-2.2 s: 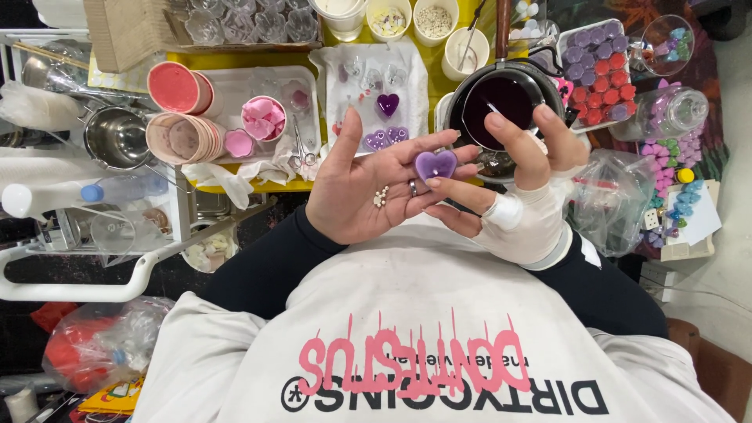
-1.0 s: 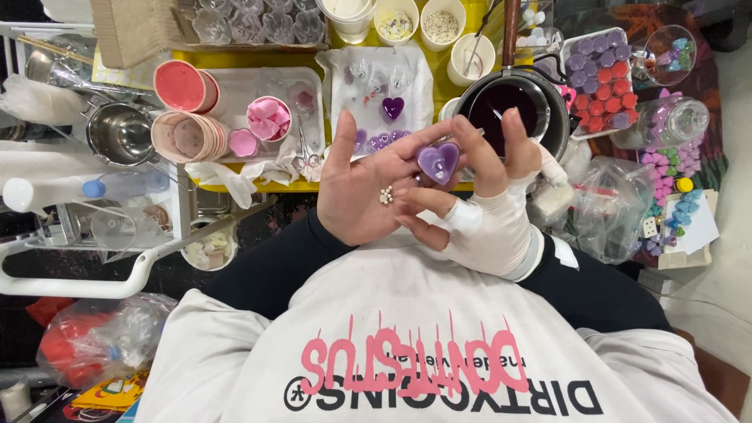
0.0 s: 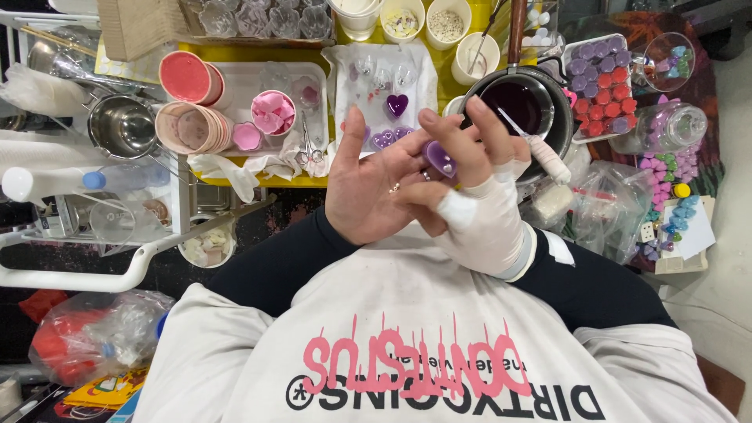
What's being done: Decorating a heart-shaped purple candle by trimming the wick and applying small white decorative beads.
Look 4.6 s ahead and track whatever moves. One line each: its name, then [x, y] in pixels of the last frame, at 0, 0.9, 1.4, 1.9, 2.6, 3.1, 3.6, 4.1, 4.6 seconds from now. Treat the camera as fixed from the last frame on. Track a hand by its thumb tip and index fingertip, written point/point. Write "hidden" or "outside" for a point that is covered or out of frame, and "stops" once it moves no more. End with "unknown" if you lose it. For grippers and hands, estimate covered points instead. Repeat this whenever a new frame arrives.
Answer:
light purple heart-shaped candle: [439, 159] [413, 163] [413, 173] [418, 173] [415, 166] [416, 166] [419, 172] [425, 179] [430, 191]
bunch of small white beads: [394, 188] [367, 198] [363, 203] [367, 200] [366, 198] [368, 198] [370, 201] [372, 205] [376, 211]
left hand: [346, 107]/[458, 125] [321, 111]/[434, 124] [325, 111]/[438, 135] [329, 109]/[443, 136] [326, 106]/[439, 129] [327, 107]/[439, 130] [331, 112]/[444, 136] [341, 116]/[448, 144] [356, 122]/[455, 160]
right hand: [415, 198]/[409, 190] [467, 170]/[489, 168] [462, 196]/[471, 196] [461, 201]/[464, 200] [457, 177]/[475, 173] [445, 181]/[460, 163] [446, 184]/[461, 166] [463, 185]/[480, 167] [448, 204]/[462, 182]

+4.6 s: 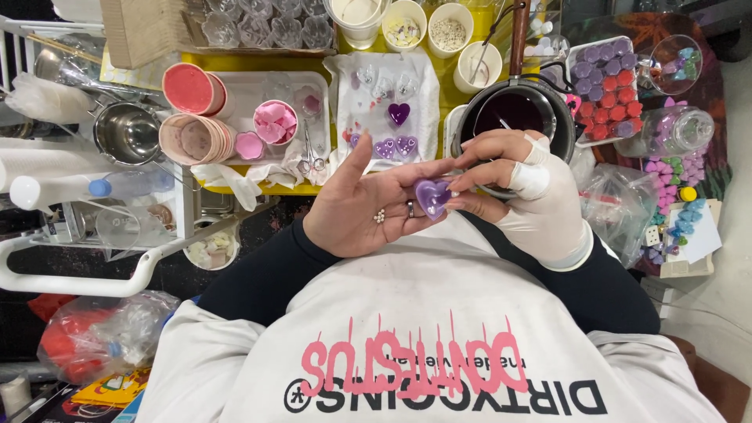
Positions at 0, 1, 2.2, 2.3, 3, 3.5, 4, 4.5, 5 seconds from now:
light purple heart-shaped candle: [432, 196] [433, 196] [435, 197] [436, 197] [428, 187] [426, 167] [423, 167] [424, 168] [437, 176]
bunch of small white beads: [380, 216] [381, 215] [382, 214] [381, 214] [378, 210] [381, 200] [382, 196] [384, 198] [385, 204]
left hand: [359, 129]/[457, 165] [364, 129]/[456, 169] [360, 125]/[459, 169] [359, 123]/[460, 166] [346, 121]/[450, 156] [332, 116]/[442, 136] [336, 115]/[449, 134] [336, 114]/[439, 144] [342, 116]/[455, 140]
right hand: [451, 208]/[464, 187] [451, 212]/[456, 189] [454, 197]/[460, 165] [462, 194]/[464, 162] [460, 187]/[474, 162] [397, 207]/[401, 195] [401, 200]/[398, 194] [405, 200]/[401, 189] [469, 163]/[480, 168]

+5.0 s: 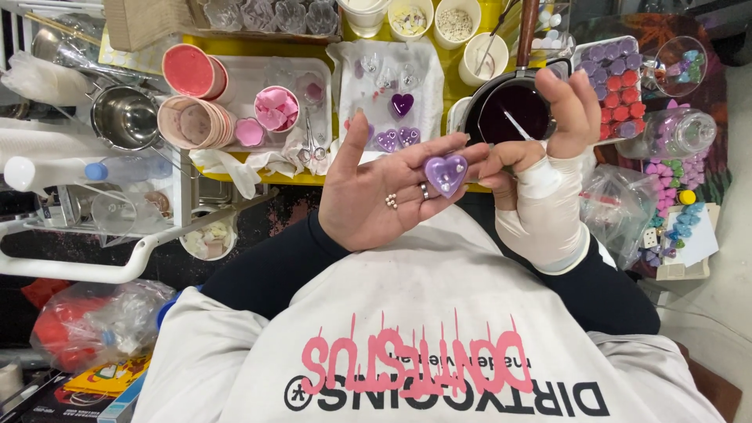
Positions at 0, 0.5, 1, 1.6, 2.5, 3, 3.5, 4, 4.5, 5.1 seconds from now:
light purple heart-shaped candle: [445, 174] [445, 186] [444, 182] [446, 180] [433, 158] [432, 159] [439, 171] stops
left hand: [351, 109]/[465, 137] [361, 115]/[470, 151] [353, 111]/[464, 152] [352, 109]/[469, 142] [336, 102]/[455, 117] [342, 103]/[447, 132] [348, 111]/[460, 132] [355, 115]/[465, 144] [353, 111]/[455, 153] [349, 108]/[467, 135]
right hand: [478, 161]/[489, 167] [464, 165]/[470, 166] [470, 204]/[475, 158] [476, 228]/[475, 159] [404, 210]/[410, 194] [415, 201]/[411, 187] [481, 157]/[486, 155] [458, 170]/[464, 163] [469, 180]/[477, 161] [450, 217]/[463, 170]

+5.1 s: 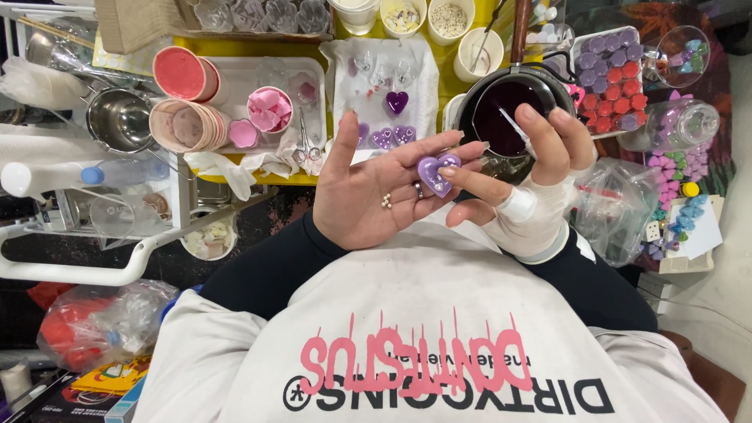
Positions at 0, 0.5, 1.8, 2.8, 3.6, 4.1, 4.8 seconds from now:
light purple heart-shaped candle: [438, 173] [437, 174] [423, 155] [428, 168] [430, 170] [431, 168] [429, 163]
left hand: [341, 109]/[461, 134] [340, 107]/[462, 135] [319, 107]/[434, 119] [330, 113]/[448, 128] [332, 111]/[452, 129] [333, 111]/[452, 127] [324, 112]/[443, 125]
right hand: [445, 216]/[457, 169] [448, 220]/[457, 166] [393, 205]/[400, 189] [453, 176]/[468, 166] [443, 184]/[458, 171] [446, 182]/[454, 171] [402, 205]/[414, 199]

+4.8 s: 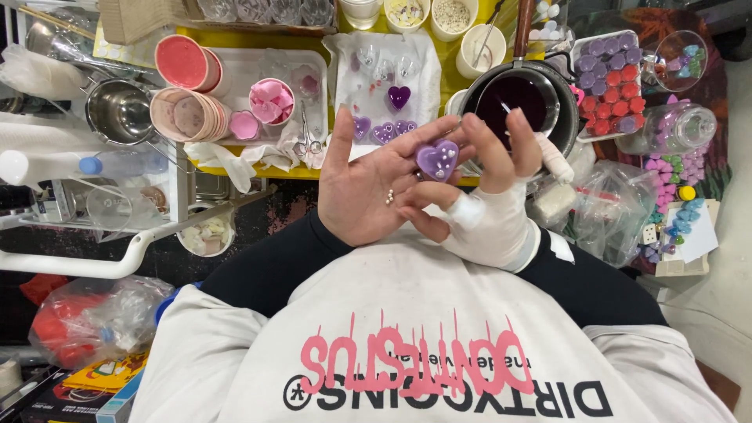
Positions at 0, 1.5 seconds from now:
right hand: [409, 202]/[422, 196] [479, 181]/[479, 176]

